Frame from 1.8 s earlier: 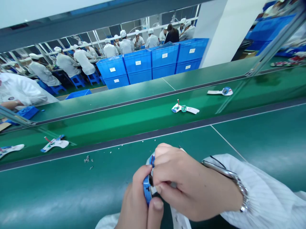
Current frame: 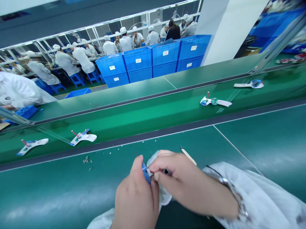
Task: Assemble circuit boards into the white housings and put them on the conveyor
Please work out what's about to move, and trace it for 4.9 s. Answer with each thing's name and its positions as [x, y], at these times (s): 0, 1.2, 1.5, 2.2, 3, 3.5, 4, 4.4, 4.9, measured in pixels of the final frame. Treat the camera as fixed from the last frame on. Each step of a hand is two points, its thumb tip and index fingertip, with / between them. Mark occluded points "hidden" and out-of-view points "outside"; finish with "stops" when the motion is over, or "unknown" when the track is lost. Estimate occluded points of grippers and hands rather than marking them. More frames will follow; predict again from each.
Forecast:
white housing with circuit board: [158, 181] [207, 93] stops
white housing with circuit board: [214, 102] [204, 102] [199, 159] outside outside hidden hidden hidden outside
right hand: [160, 172]/[160, 187] [209, 106]/[210, 104] [194, 139]/[186, 137] [200, 199]/[188, 193] outside/[193, 227] [179, 214]/[169, 216] [175, 217]/[176, 219] [164, 196]/[177, 219] [177, 209]/outside

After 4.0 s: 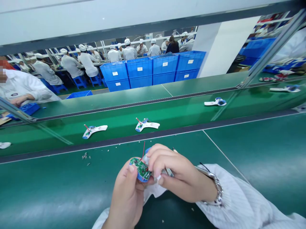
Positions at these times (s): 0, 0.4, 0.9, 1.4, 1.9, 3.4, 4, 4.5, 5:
white housing with circuit board: [149, 177] [157, 179] [154, 175] [155, 186] [165, 160] [194, 99] stops
white housing with circuit board: [147, 125] [147, 125] [147, 125] [147, 125] [147, 125] [147, 125] [208, 103] [181, 177] [176, 184]
left hand: [137, 162]/[146, 167] [141, 177]/[147, 162] [151, 184]/[153, 163] [169, 200]/[152, 171] [168, 172]/[156, 158] unknown
right hand: [156, 179]/[158, 185] [151, 169]/[159, 186] [159, 179]/[172, 195] [163, 191]/[180, 203] [169, 169]/[181, 177] [186, 101]/[188, 100] [198, 114]/[200, 111] [167, 163]/[171, 167] [174, 210]/[168, 204]

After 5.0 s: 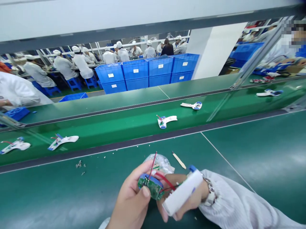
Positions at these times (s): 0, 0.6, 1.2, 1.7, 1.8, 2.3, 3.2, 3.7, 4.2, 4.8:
white housing with circuit board: [178, 192] [161, 189] [147, 182] [145, 187] [146, 189] [151, 190] [154, 200] [155, 193] [179, 134] [205, 101]
white housing with circuit board: [167, 121] [167, 121] [167, 121] [167, 121] [167, 121] [167, 121] [167, 121] [167, 121] [167, 121] [239, 100]
white housing with circuit board: [63, 141] [63, 141] [63, 141] [63, 141] [63, 141] [63, 141] [63, 141] [63, 141] [63, 141] [138, 125]
left hand: [149, 187]/[151, 163] [149, 188]/[137, 170] [149, 193]/[144, 179] [146, 189]/[133, 174] [146, 188]/[132, 173] [150, 193]/[141, 169] [153, 200]/[150, 174] [158, 197]/[151, 170] [155, 145]/[149, 131] [136, 127]/[134, 123]
right hand: [179, 228]/[172, 218] [174, 228]/[163, 220] [148, 190]/[154, 204] [150, 181]/[143, 181] [147, 179]/[144, 187] [152, 181]/[160, 198] [157, 190]/[177, 204] [162, 190]/[181, 196] [170, 123]/[172, 127] [222, 105]/[224, 104]

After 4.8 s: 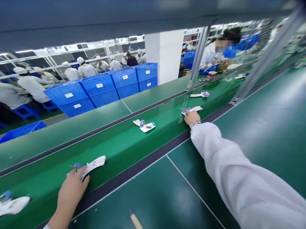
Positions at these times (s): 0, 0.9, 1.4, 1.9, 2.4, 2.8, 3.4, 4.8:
white housing with circuit board: [90, 168] outside outside outside stops
left hand: [88, 172]/[87, 165] outside/[131, 217] unknown
right hand: [182, 113]/[184, 111] outside unknown

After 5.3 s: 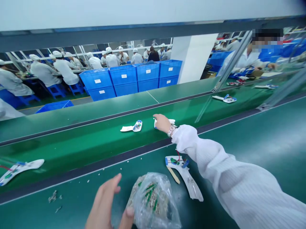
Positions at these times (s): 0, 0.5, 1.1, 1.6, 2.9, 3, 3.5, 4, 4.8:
white housing with circuit board: [164, 123] [157, 128] hidden hidden hidden hidden hidden hidden outside
right hand: [148, 123]/[149, 120] [158, 131]/[159, 128] [169, 212]/[160, 223] [163, 212]/[161, 215] outside outside [145, 227]/outside outside outside

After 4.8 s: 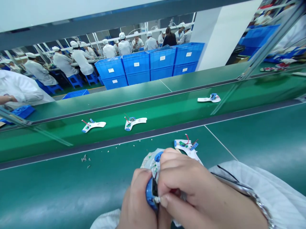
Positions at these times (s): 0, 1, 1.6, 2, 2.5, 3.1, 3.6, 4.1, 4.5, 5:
white housing with circuit board: [156, 186] [155, 156] [186, 99] [198, 98] stops
white housing with circuit board: [135, 123] [135, 123] [135, 123] [163, 112] [157, 147] [164, 163] [154, 169] [161, 178] [160, 179] [163, 180]
left hand: [167, 192]/[151, 173] [147, 163]/[145, 153] [160, 170]/[156, 149] [149, 160]/[148, 151] [151, 149]/[145, 139] [149, 151]/[151, 149] [147, 161]/[137, 150] [155, 170]/[147, 158] [156, 181]/[151, 163] [147, 174]/[138, 157]
right hand: [164, 187]/[179, 206] [159, 160]/[164, 174] [178, 104]/[178, 101] [163, 117]/[164, 114] [160, 163]/[159, 164] [169, 171]/[165, 186] [158, 158]/[154, 158] [158, 162]/[163, 173] [159, 162]/[148, 167] [163, 159]/[164, 174]

